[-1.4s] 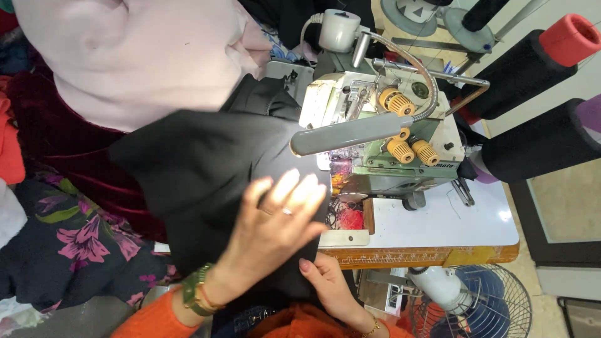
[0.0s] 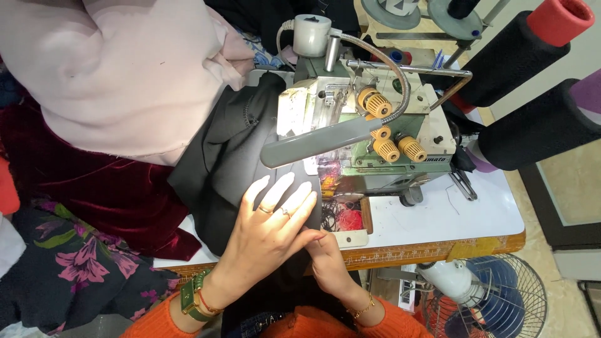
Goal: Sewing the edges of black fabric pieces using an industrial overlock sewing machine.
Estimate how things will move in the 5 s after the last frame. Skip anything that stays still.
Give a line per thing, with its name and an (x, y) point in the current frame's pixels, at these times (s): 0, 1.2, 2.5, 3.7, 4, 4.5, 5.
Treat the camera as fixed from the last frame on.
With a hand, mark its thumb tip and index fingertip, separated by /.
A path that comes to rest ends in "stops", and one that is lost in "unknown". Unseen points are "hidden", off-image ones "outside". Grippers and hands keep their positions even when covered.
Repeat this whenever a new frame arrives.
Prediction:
black fabric piece: (239, 174) (231, 178) (212, 149) (213, 142) (226, 162) (205, 156) (200, 150)
left hand: (322, 231)/(314, 196) (113, 142)/(119, 129) (321, 231)/(314, 195) (245, 162)/(226, 172) (203, 82)/(173, 90) (315, 237)/(311, 190) (318, 238)/(311, 193)
right hand: (303, 232)/(294, 250) (303, 258)/(301, 274) (304, 237)/(296, 250) (303, 220)/(322, 239) (301, 230)/(303, 251) (304, 236)/(292, 245) (301, 219)/(289, 230)

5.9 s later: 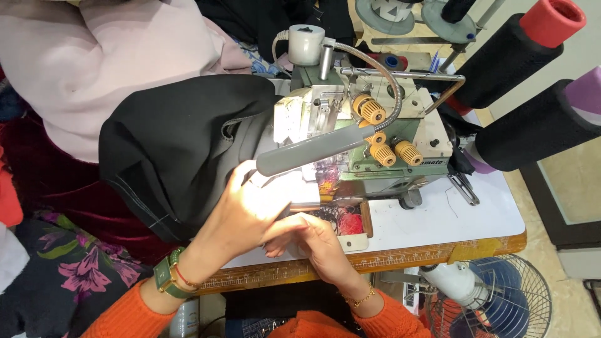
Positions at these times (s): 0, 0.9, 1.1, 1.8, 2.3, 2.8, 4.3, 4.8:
black fabric piece: (193, 155) (192, 159) (197, 164) (198, 172) (201, 172) (202, 175) (197, 168) (197, 168)
left hand: (310, 221)/(293, 188) (309, 217)/(264, 200) (315, 227)/(274, 186) (313, 252)/(289, 194) (323, 242)/(305, 186) (325, 248)/(307, 203) (315, 226)/(297, 182) (312, 206)/(283, 182)
right hand: (301, 223)/(274, 233) (296, 231)/(284, 221) (307, 233)/(293, 221) (293, 242)/(293, 230) (308, 237)/(321, 254) (304, 240)/(299, 252) (307, 216)/(289, 228) (278, 236)/(276, 224)

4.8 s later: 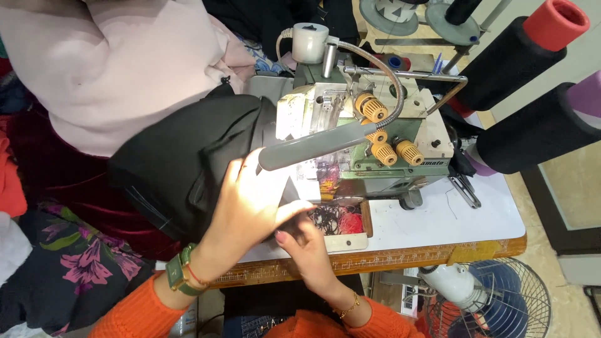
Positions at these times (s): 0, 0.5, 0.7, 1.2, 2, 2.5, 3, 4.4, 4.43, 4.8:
black fabric piece: (199, 164) (208, 190) (206, 194) (215, 196) (221, 193) (222, 188) (224, 183) (241, 193) stops
left hand: (313, 204)/(285, 179) (311, 234)/(283, 175) (310, 235)/(284, 184) (321, 242)/(310, 196) (328, 246)/(318, 201) (329, 252)/(316, 202) (330, 254)/(318, 202) (245, 217)/(227, 234) (243, 217)/(226, 233) (205, 157)/(193, 138)
right hand: (278, 234)/(276, 222) (299, 242)/(307, 219) (299, 238)/(293, 223) (311, 246)/(311, 260) (314, 247)/(321, 262) (310, 241)/(320, 259) (310, 225)/(319, 245) (304, 258)/(293, 269) stops

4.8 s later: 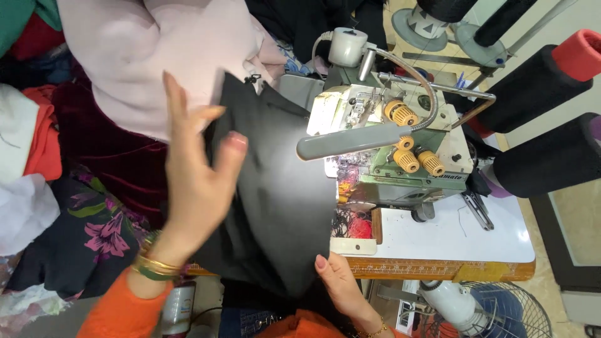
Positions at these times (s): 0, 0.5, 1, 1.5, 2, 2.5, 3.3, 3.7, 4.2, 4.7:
black fabric piece: (263, 188) (255, 177) (257, 170) (259, 163) (268, 175) (269, 185) (257, 173) (255, 168) (251, 157) (250, 152)
left hand: (240, 144)/(231, 124) (340, 240)/(334, 198) (340, 241)/(338, 198) (341, 235)/(337, 195) (271, 189)/(258, 154) (253, 214)/(250, 207) (333, 242)/(334, 198) (332, 241)/(334, 200) (334, 240)/(334, 198) (332, 232)/(331, 194)
right hand: (318, 256)/(304, 265) (317, 253)/(307, 262) (325, 228)/(312, 235) (328, 215)/(325, 233) (315, 229)/(298, 223) (310, 258)/(299, 260) (312, 256)/(303, 263) (318, 243)/(314, 255) (322, 218)/(309, 223) (328, 215)/(323, 222)

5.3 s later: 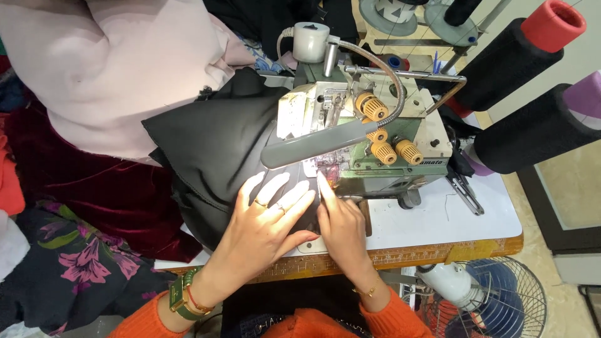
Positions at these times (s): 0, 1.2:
black fabric piece: (224, 160) (243, 186)
left hand: (317, 234)/(309, 194) (259, 228)/(234, 250)
right hand: (322, 206)/(323, 177) (305, 247)/(292, 224)

